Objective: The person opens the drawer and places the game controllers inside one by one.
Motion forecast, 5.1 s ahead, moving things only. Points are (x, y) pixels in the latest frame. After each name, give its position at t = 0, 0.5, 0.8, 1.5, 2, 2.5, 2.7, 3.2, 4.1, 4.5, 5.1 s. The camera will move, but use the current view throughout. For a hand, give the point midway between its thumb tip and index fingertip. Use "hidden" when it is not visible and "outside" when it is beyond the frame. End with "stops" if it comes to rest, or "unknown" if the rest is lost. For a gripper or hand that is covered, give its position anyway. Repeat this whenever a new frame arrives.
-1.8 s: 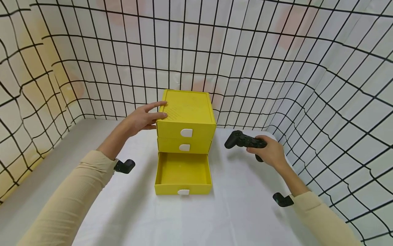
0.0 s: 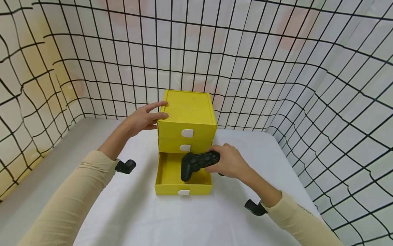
black game controller: (201, 162) (190, 163) (187, 164) (184, 166) (184, 166) (185, 166) (185, 166) (185, 168) (186, 168) (187, 168) (190, 166)
right hand: (209, 162) (197, 164) (195, 166) (192, 166) (192, 166) (192, 166) (192, 166) (192, 168) (193, 166) (194, 165) (192, 177)

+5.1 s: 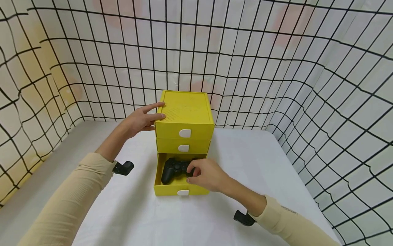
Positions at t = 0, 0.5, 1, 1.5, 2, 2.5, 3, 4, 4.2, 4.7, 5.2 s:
yellow drawer with white handle: (183, 180) (183, 180) (183, 180) (183, 180) (183, 178) (182, 173) (182, 168) (181, 161) stops
right hand: (190, 177) (190, 195) (190, 196) (190, 196) (187, 192) (188, 182) (189, 173) (188, 162) stops

